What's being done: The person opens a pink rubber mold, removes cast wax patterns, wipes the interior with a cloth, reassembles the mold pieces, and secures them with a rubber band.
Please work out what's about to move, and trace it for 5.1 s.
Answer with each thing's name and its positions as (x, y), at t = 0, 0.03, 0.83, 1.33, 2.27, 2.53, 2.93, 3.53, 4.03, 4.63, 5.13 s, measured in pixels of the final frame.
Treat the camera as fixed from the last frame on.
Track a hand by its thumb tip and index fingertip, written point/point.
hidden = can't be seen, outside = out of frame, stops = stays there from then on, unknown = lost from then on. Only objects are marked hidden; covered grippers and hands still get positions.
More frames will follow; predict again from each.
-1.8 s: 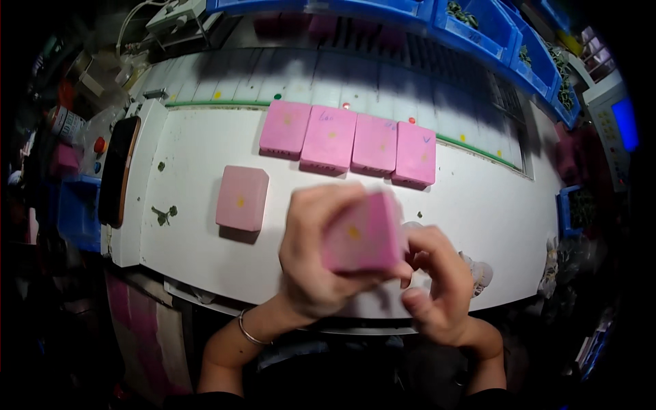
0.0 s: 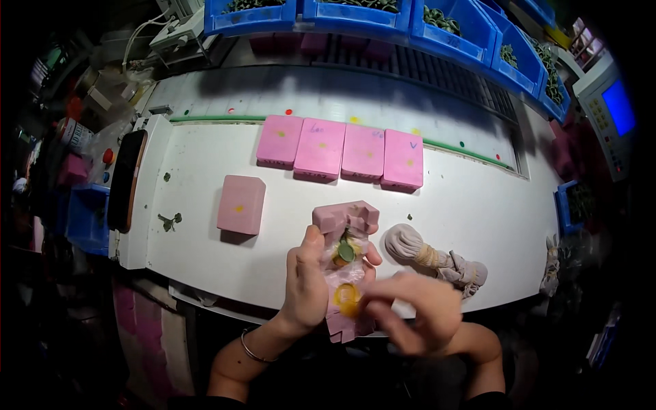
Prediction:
pale pink rubber mold: (345, 271) (347, 270) (368, 242) (364, 239) (377, 282) (379, 285) (350, 263) (351, 315) (352, 282) (360, 254) (367, 238)
green wax ring pattern: (345, 250) (347, 252) (372, 264) (372, 262) (395, 278) (397, 280) (417, 278) (406, 298) (408, 107) hidden hidden
left hand: (298, 222)/(363, 224) (303, 225)/(364, 227) (360, 232)/(367, 279) (361, 230)/(368, 279) (378, 218)/(401, 287) (382, 226)/(399, 293) (331, 208)/(378, 252) (401, 306)/(415, 263) (351, 232)/(359, 215) (324, 192)/(373, 203) (403, 270)/(343, 194)
right hand: (361, 316)/(357, 299) (369, 298)/(366, 277) (388, 248)/(386, 233) (385, 257)/(390, 238) (398, 273)/(414, 261) (408, 277)/(419, 265) (431, 275)/(449, 262) (413, 320)/(425, 299) (421, 96)/(422, 79) (374, 275)/(362, 232) (410, 223)/(400, 193)

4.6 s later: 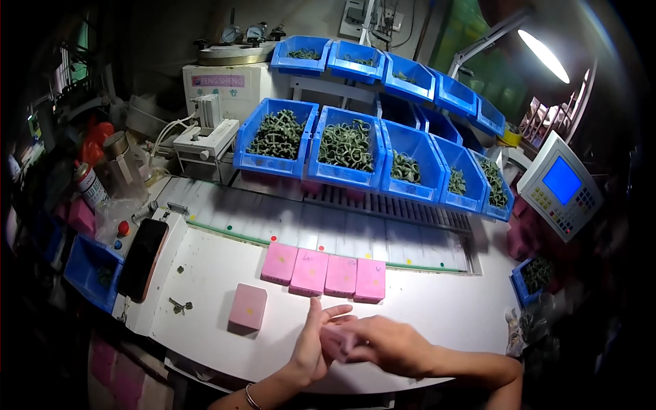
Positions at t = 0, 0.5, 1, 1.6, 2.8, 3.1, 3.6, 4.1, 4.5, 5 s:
pale pink rubber mold: (339, 342) (351, 327) (335, 328) (350, 352) (339, 356) (337, 354) (337, 330) (336, 325) (344, 334) (348, 335)
tied grey cloth bundle: (396, 342) (396, 342) (396, 342) (396, 342) (371, 332) (365, 332) (367, 333) (370, 351) (385, 346) (385, 346)
left hand: (312, 300)/(347, 309) (372, 350)/(330, 302) (309, 294)/(346, 306) (332, 318)/(360, 327) (326, 311)/(344, 314) (325, 309)/(341, 310) (326, 302)/(330, 292) (316, 296)/(334, 302) (338, 313)/(347, 312) (358, 365)/(353, 316)
right hand: (351, 354)/(341, 326) (374, 318)/(367, 300) (364, 364)/(364, 352) (369, 327)/(369, 320) (367, 349)/(353, 324) (364, 351)/(348, 327) (370, 361)/(355, 335) (358, 373)/(338, 359) (364, 368)/(359, 348) (353, 359)/(358, 323)

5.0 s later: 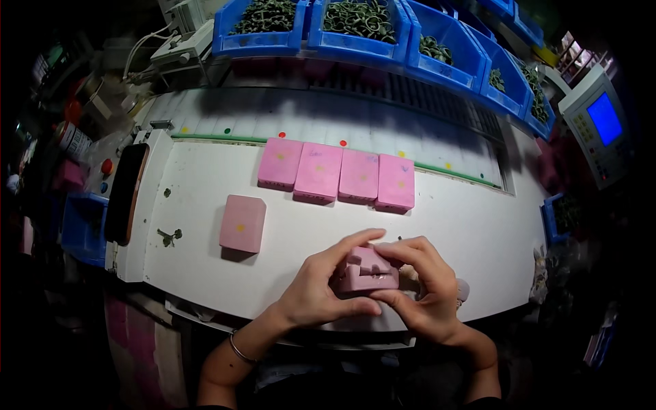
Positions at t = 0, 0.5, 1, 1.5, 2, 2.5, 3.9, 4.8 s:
pale pink rubber mold: (366, 272) (250, 221) (165, 86) (187, 84) (174, 79) hidden hidden hidden
pale pink rubber mold: (242, 224) (242, 224) (242, 224) (242, 224) (249, 219) (309, 250) (291, 263) (325, 252)
green wax ring pattern: hidden hidden hidden hidden hidden hidden (315, 289) (348, 292)
left hand: (378, 309)/(373, 234) (243, 189)/(292, 196) (172, 95)/(164, 88) (193, 94)/(182, 92) (272, 228)/(235, 195) (333, 253)/(329, 240) (251, 215)/(310, 211) (338, 274)/(310, 209)
right hand: (372, 295)/(379, 246) (315, 266)/(325, 207) (312, 263)/(304, 249) (312, 269)/(304, 258) (306, 273)/(302, 240) (316, 283)/(331, 224) (343, 318)/(340, 303) (362, 300)/(368, 287)

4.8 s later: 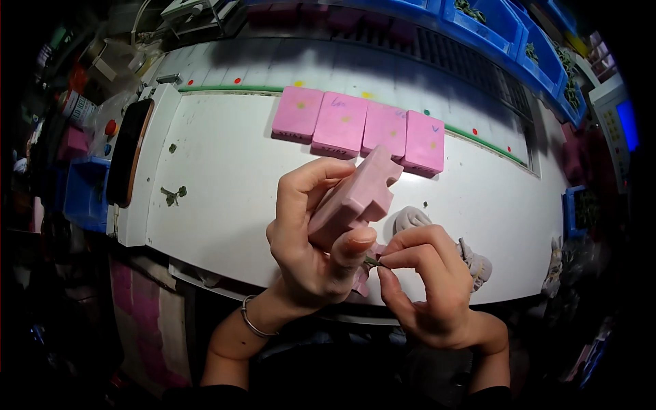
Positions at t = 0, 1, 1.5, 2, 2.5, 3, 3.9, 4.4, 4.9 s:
pale pink rubber mold: (357, 210) (378, 293) (352, 254) (328, 217) (285, 185) (415, 249) (376, 234) (379, 240) (396, 238)
green wax ring pattern: (370, 261) (381, 265) (354, 267) (379, 118) hidden hidden hidden hidden hidden
tied grey cloth bundle: (451, 246) (451, 246) (451, 246) (451, 246) (451, 246) (445, 231) (431, 199) (425, 204) (430, 205)
left hand: (368, 239)/(335, 162) (394, 275)/(401, 249) (350, 261)/(368, 250) (342, 193)/(343, 159) (265, 136)/(327, 153) (416, 209)/(428, 176) (355, 169)/(386, 182) (359, 168)/(390, 182) (375, 155)/(399, 167)
right hand: (385, 271)/(394, 257) (414, 273)/(427, 258) (386, 252)/(378, 266) (391, 80)/(392, 94) (312, 196)/(314, 157) (409, 153)/(371, 193) (413, 236)/(401, 197) stops

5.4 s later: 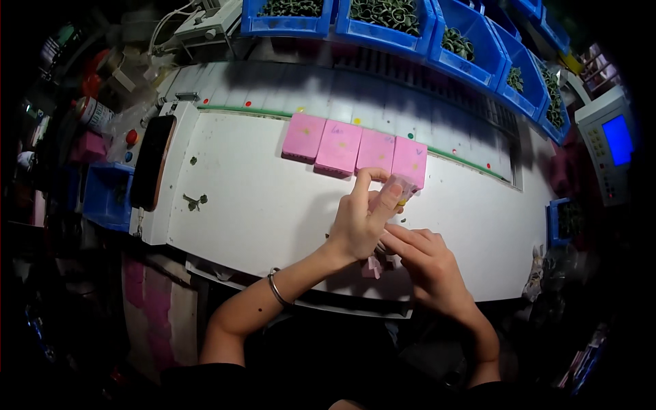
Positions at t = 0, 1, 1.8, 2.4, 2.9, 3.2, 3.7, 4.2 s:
pale pink rubber mold: (387, 225) (370, 219) (195, 64) (204, 61) (202, 56) hidden hidden hidden
tied grey cloth bundle: (387, 246) (430, 238) stops
left hand: (392, 181)/(388, 178) (374, 244)/(383, 195) (206, 71)/(202, 67) (222, 65)/(209, 65) (308, 158)/(304, 124) (334, 176)/(327, 120) (308, 203)/(299, 164) (304, 222)/(307, 202)
right hand: (409, 272)/(383, 232) (369, 250)/(383, 207) (344, 241)/(342, 220) (335, 249)/(332, 229) (404, 208)/(406, 186) (411, 200)/(419, 165) (329, 267)/(322, 228) (360, 331)/(343, 313)

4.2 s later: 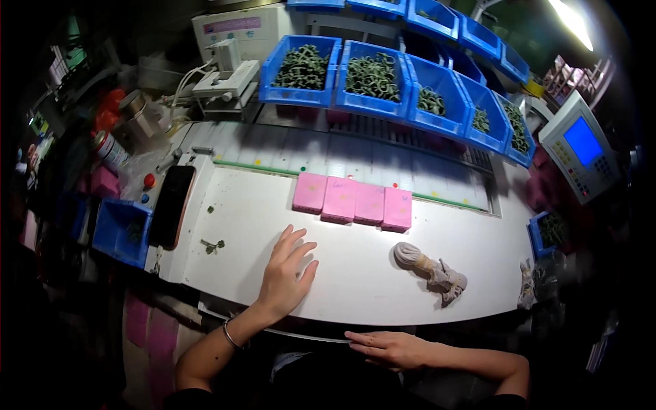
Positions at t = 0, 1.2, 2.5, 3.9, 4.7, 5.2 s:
bright pink rubber mold: hidden (157, 387) (182, 314) (359, 262) (354, 259) (342, 259)
left hand: (311, 265)/(313, 247) (184, 376)/(159, 370) (225, 338)/(201, 301) (358, 290)/(361, 245) (355, 289)/(352, 247) (350, 291)/(342, 247)
right hand: (369, 359)/(351, 344) (213, 341)/(201, 334) (222, 312)/(216, 297) (354, 283)/(372, 269) (368, 278)/(364, 255) (359, 286)/(352, 244)

